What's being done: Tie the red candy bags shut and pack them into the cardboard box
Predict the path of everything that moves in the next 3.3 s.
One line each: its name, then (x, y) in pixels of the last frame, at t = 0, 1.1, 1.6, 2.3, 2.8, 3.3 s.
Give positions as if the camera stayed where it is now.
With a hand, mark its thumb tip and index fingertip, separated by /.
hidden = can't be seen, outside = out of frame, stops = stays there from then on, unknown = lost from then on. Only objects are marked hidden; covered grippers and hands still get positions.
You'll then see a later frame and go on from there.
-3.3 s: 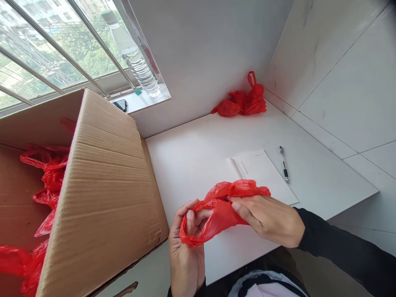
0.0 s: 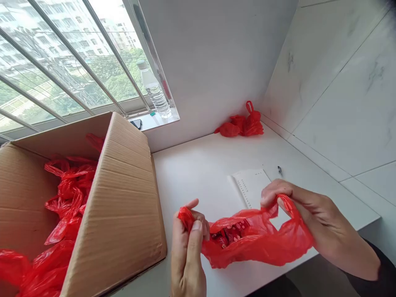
red plastic candy bag: (247, 239) (234, 250) (235, 244) (233, 247) (232, 236) (240, 245)
right hand: (281, 201)/(265, 209) (240, 234)/(224, 238) (239, 244)/(226, 238) (242, 234)/(237, 235) (248, 244)/(219, 204) (231, 227)/(217, 214)

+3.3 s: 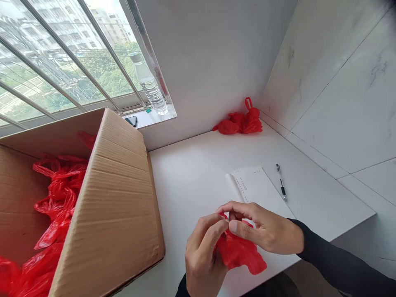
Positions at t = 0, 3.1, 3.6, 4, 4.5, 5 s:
red plastic candy bag: (227, 127) (227, 127) (222, 133) (214, 166) (211, 200) (214, 206)
right hand: (230, 229)/(216, 215) (222, 149)/(220, 152) (224, 138)/(226, 134) (225, 175)/(219, 174) (225, 210)/(218, 209) (223, 209)/(223, 212)

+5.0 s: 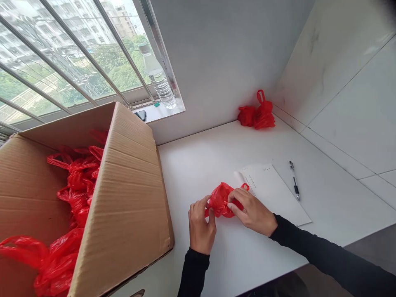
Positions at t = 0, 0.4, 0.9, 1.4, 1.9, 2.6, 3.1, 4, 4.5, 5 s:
red plastic candy bag: (223, 200) (227, 206) (228, 207) (226, 209) (227, 208) (223, 215) (226, 225) (226, 226) (221, 222) (219, 224)
left hand: (210, 208)/(212, 196) (220, 215)/(222, 210) (224, 216)/(221, 206) (218, 215)/(211, 203) (203, 213)/(201, 205) (207, 213)/(198, 203) (218, 224)/(204, 211) (214, 224)/(214, 222) (203, 215)/(210, 219) (203, 217)/(206, 222)
right hand: (232, 204)/(232, 207) (234, 203)/(235, 207) (235, 201)/(228, 186) (241, 194)/(236, 190) (253, 187)/(253, 184) (235, 216)/(242, 225) (242, 213)/(239, 216) (238, 227)/(233, 228) (244, 221)/(239, 224) (242, 234)/(229, 228)

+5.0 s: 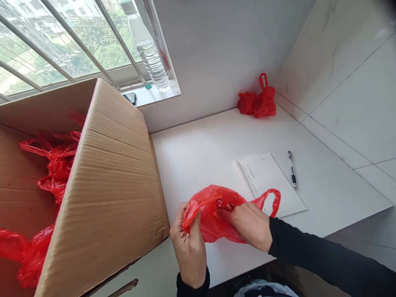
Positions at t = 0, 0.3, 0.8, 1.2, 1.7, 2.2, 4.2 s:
red plastic candy bag: (215, 214) (226, 219) (227, 215) (233, 216) (242, 215) (238, 202) (256, 243)
left hand: (198, 207)/(201, 212) (214, 214)/(205, 196) (211, 209)/(208, 210) (215, 212)/(199, 198) (209, 209)/(202, 196) (205, 204)/(202, 194) (216, 213)/(220, 212)
right hand: (237, 222)/(225, 217) (238, 217)/(228, 209) (245, 208)/(246, 213) (266, 204)/(259, 187) (278, 192)/(273, 195) (298, 167)/(269, 165) (312, 221)/(304, 255)

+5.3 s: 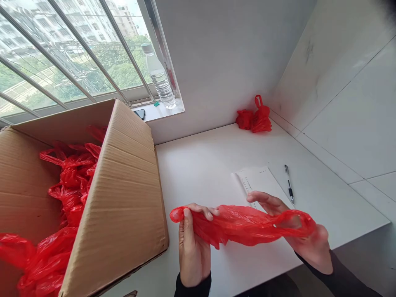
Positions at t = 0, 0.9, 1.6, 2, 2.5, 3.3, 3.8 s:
red plastic candy bag: (241, 226) (244, 236) (243, 229) (233, 232) (238, 238) (235, 234) (230, 238)
left hand: (189, 210)/(203, 213) (210, 218)/(227, 225) (211, 206)/(223, 219) (256, 240)/(242, 221) (227, 209)/(236, 216) (224, 218)/(230, 213) (219, 222)/(225, 220)
right hand: (323, 233)/(252, 208) (267, 201)/(275, 229) (259, 200)/(253, 210) (235, 238)/(225, 235) (240, 223)/(238, 221) (230, 209)/(227, 217) (225, 219)/(224, 228)

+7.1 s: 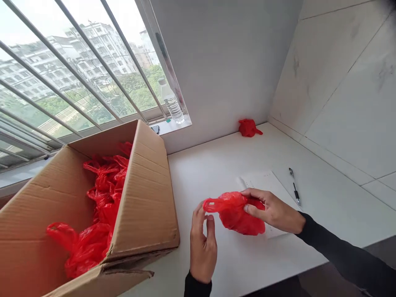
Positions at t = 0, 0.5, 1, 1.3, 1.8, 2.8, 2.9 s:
red plastic candy bag: (238, 213) (237, 240) (229, 226) (228, 220) (228, 220) (230, 235) (230, 239)
left hand: (213, 220)/(212, 204) (222, 233)/(221, 226) (219, 227)/(213, 208) (203, 221)/(205, 214) (210, 219)/(209, 215) (211, 236)/(208, 231) (211, 234)/(210, 231)
right hand: (245, 206)/(237, 202) (247, 221)/(245, 220) (246, 216)/(241, 204) (256, 201)/(255, 203) (246, 225)/(240, 229) (260, 236)/(246, 235) (252, 236)/(237, 230)

